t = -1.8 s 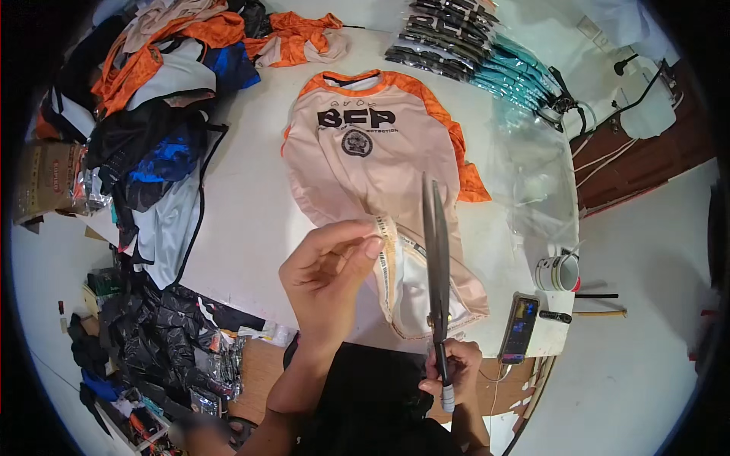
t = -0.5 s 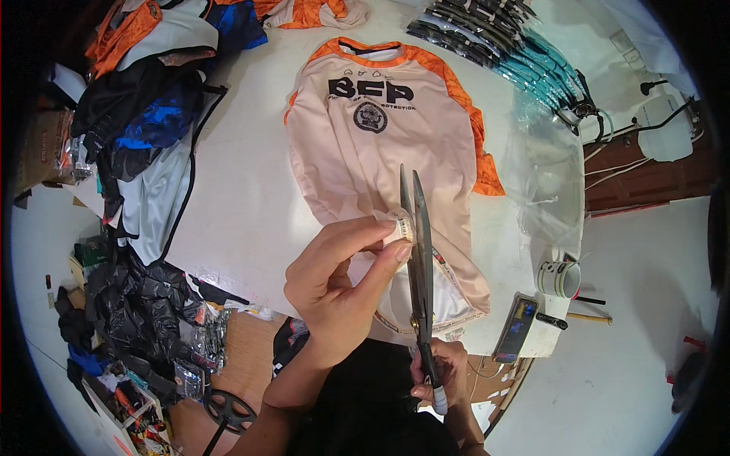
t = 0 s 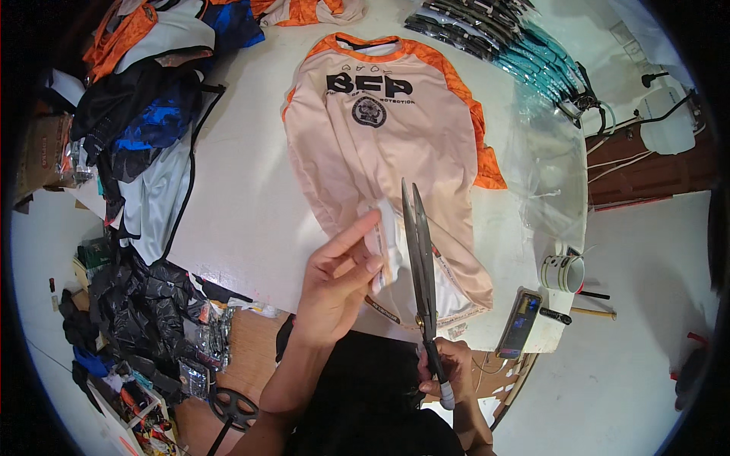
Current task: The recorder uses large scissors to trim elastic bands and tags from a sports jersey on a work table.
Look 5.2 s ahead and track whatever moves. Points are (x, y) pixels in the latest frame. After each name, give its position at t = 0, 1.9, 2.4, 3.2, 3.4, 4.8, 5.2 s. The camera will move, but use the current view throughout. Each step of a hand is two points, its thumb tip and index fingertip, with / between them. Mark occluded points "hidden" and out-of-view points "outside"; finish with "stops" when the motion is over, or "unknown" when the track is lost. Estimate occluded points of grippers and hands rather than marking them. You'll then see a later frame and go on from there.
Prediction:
peach and orange long-sleeve jersey: (382, 157) (395, 155) (395, 159) (397, 162) stops
large black-handled scissors: (425, 306) (432, 315) (435, 318) (436, 316) (435, 316) (436, 315) (452, 312)
left hand: (379, 263)/(377, 215) (381, 245)/(373, 188) (380, 246)/(372, 187) (394, 255)/(388, 196) (395, 256)/(389, 196) (403, 265)/(397, 203) (389, 258)/(375, 190)
right hand: (411, 387)/(424, 366) (416, 376)/(439, 357) (418, 374)/(440, 357) (411, 372)/(437, 356) (409, 370)/(435, 355) stops

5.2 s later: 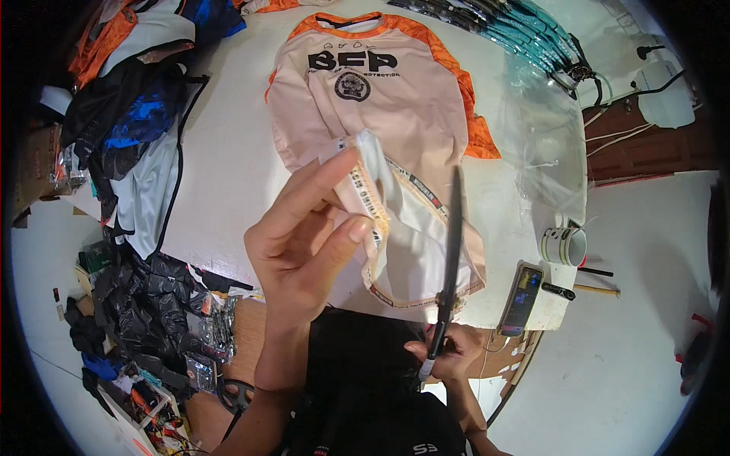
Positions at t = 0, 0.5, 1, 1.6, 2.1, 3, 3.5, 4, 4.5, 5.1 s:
peach and orange long-sleeve jersey: (368, 122) (375, 144) (375, 144) (366, 152) (353, 161) (349, 133) (300, 92) (309, 112) (331, 133) (404, 66)
large black-handled scissors: (448, 287) (505, 236) (506, 232) (504, 225) stops
left hand: (364, 226)/(343, 152) (277, 218)/(262, 176) (245, 219)/(246, 201) (198, 190)/(204, 170) (189, 198)/(200, 178) (334, 221)/(326, 177) (379, 223)/(371, 196) (363, 327)/(366, 319) (393, 294)/(391, 285) outside
right hand: (403, 346)/(432, 337) (502, 265)/(482, 271) (486, 258)/(492, 275) (488, 270)/(507, 254) (478, 269)/(477, 251) (474, 184)/(473, 155) (402, 229)/(414, 201) (404, 164)/(392, 146) (477, 111)/(468, 101) (597, 76)/(592, 64)

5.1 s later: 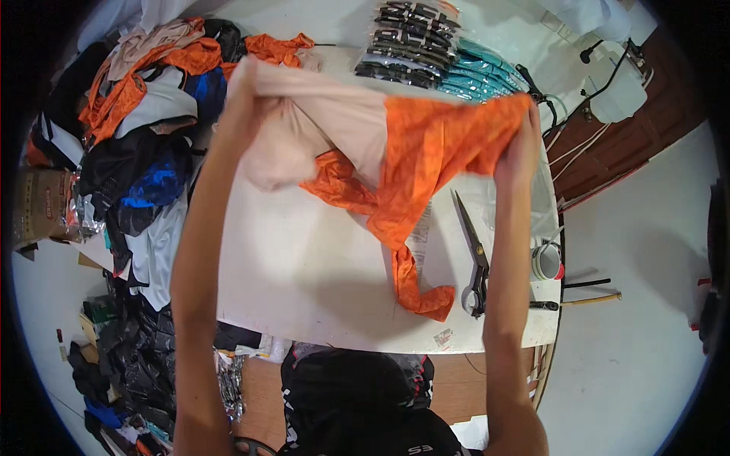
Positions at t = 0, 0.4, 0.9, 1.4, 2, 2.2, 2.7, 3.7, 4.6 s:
peach and orange long-sleeve jersey: (359, 142) (316, 11) (294, 203) (295, 208) (293, 212) (295, 213) stops
left hand: (252, 59)/(277, 67) outside (290, 269)/(270, 246) (378, 312)/(367, 290) (380, 308)/(379, 307) (369, 300)/(377, 302) (350, 298)/(355, 293) (362, 329)/(374, 292) (354, 313)/(374, 286)
right hand: (520, 104)/(515, 94) outside (423, 284)/(429, 257) (416, 283)/(419, 279) (385, 298)/(382, 295) (397, 293)/(392, 292) (412, 293)/(413, 284) (391, 320)/(379, 290) (402, 285)/(378, 284)

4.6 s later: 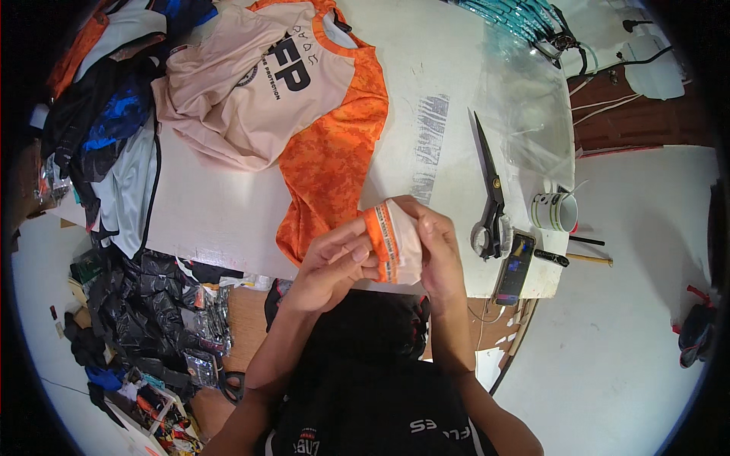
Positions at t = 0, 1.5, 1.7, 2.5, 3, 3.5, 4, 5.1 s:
peach and orange long-sleeve jersey: (287, 120) (280, 118) (279, 117) (263, 115) (256, 115) (246, 115) (232, 117) (210, 112)
large black-handled scissors: (494, 189) (494, 189) (494, 189) (494, 189) (494, 189) (492, 191) (477, 202) (450, 227)
left hand: (356, 248)/(382, 213) (319, 304)/(342, 158) (305, 303)/(315, 159) (313, 291)/(284, 141) (313, 182)/(280, 113) (335, 190)/(287, 103) (335, 161)/(272, 94) (321, 159)/(233, 91)
right hand: (422, 216)/(387, 209) (432, 202)/(452, 189) (428, 200)/(446, 186) (386, 305)/(400, 283) (495, 233)/(504, 221) (488, 230)/(496, 219) (445, 286)/(467, 265) (451, 289)/(490, 279)

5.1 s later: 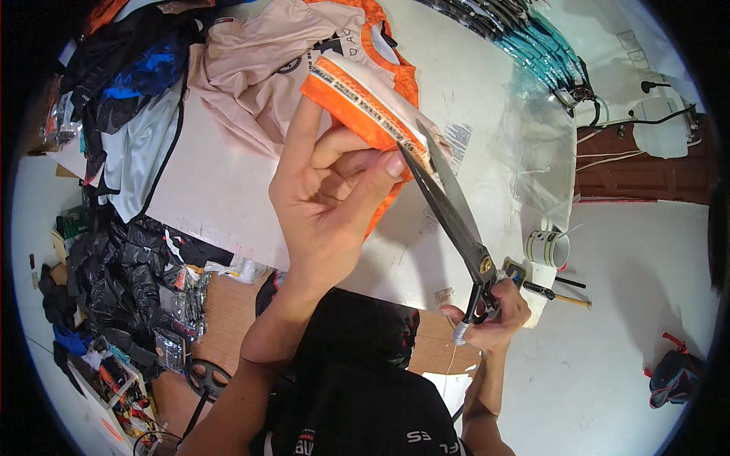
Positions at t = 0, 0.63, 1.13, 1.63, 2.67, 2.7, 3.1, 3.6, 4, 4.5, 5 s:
peach and orange long-sleeve jersey: (291, 85) (294, 92) (300, 103) (301, 106) (305, 104) (305, 105) (308, 107) stops
large black-handled scissors: (470, 245) (469, 247) (446, 246) (440, 255) (461, 257) (461, 258) (465, 257) (453, 266) (477, 258) (476, 252) (455, 259)
left hand: (389, 161)/(317, 74) (398, 167)/(336, 78) (406, 186)/(355, 87) (411, 191)/(359, 88) (411, 194)/(355, 86) (410, 195)/(353, 86) (413, 200)/(357, 91) (412, 206)/(359, 95) (409, 202)/(353, 92) (408, 193)/(364, 91) (413, 191)/(376, 89)
right hand: (453, 303)/(490, 299) (454, 303)/(491, 300) (454, 303)/(492, 300) (449, 305)/(490, 304) (446, 307)/(492, 302) (446, 308)/(492, 303) (441, 312)/(490, 304) (439, 312)/(487, 304) (440, 306)/(485, 298) stops

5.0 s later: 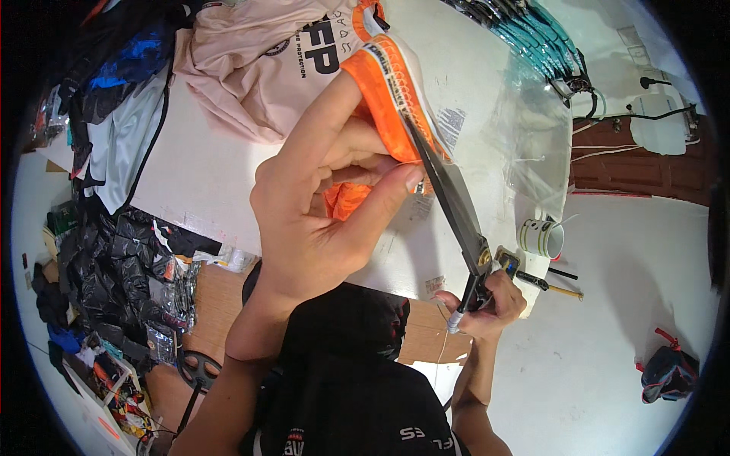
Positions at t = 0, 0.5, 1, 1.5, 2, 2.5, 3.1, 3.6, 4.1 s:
peach and orange long-sleeve jersey: (291, 82) (292, 87) (296, 88) (299, 87) (302, 85) (296, 71) (276, 72) stops
large black-handled scissors: (470, 239) (472, 242) (470, 244) (468, 243) (472, 241) (451, 234) (446, 236) stops
left hand: (403, 171)/(363, 59) (409, 181)/(372, 68) (408, 187)/(382, 75) (409, 192)/(382, 72) (415, 188)/(389, 69) (367, 127)/(372, 85) (374, 139)/(368, 95) (385, 155)/(381, 101) (387, 157)/(364, 87)
right hand: (433, 294)/(488, 291) (433, 291)/(478, 291) (430, 299)/(475, 286) (429, 299)/(474, 286) (432, 291)/(481, 290) (429, 280)/(465, 283) (413, 290)/(452, 276) (407, 296)/(459, 290) (404, 299)/(454, 290)

